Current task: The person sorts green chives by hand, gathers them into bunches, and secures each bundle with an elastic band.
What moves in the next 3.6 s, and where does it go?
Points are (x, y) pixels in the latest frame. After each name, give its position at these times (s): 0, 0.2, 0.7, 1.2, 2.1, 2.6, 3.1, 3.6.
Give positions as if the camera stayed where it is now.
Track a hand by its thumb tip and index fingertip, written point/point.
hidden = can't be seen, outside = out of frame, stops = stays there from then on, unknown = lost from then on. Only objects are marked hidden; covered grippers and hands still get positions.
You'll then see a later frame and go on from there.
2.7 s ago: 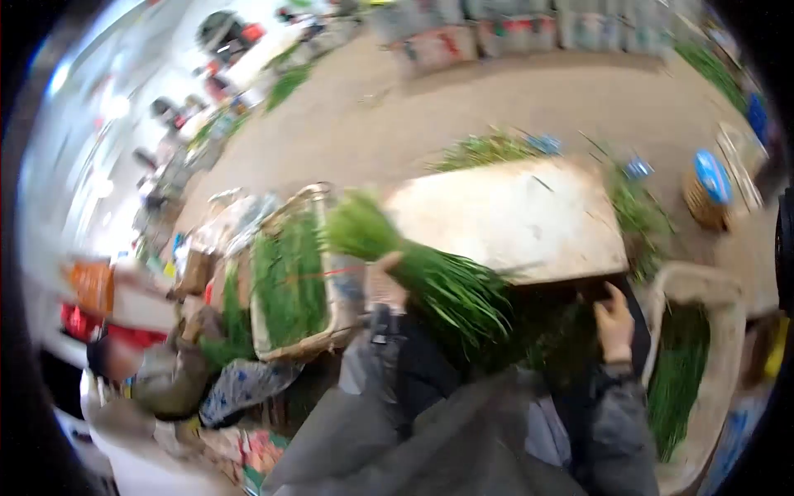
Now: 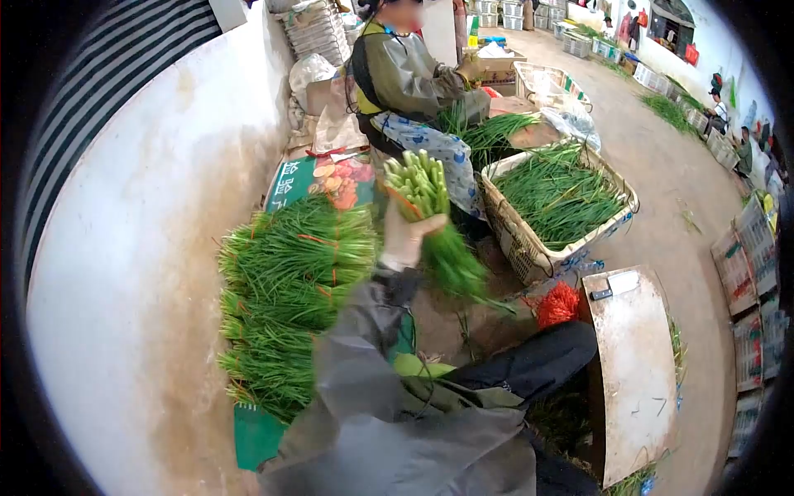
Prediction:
banded bunch of green chives: (437, 229) (360, 214) hidden hidden hidden hidden hidden hidden
cream crate full of loose chives: (557, 205) (557, 205) (557, 205) (557, 205) (557, 205) (566, 203) (576, 202) (561, 199)
left hand: (443, 214)/(422, 186) (368, 226)/(350, 189) (384, 289)/(379, 277) (511, 312)/(509, 308) (571, 298)/(573, 294) (565, 294)/(562, 290) (635, 282)/(633, 282) (562, 291)/(563, 288)
right hand: (588, 495)/outside outside outside outside outside outside outside outside

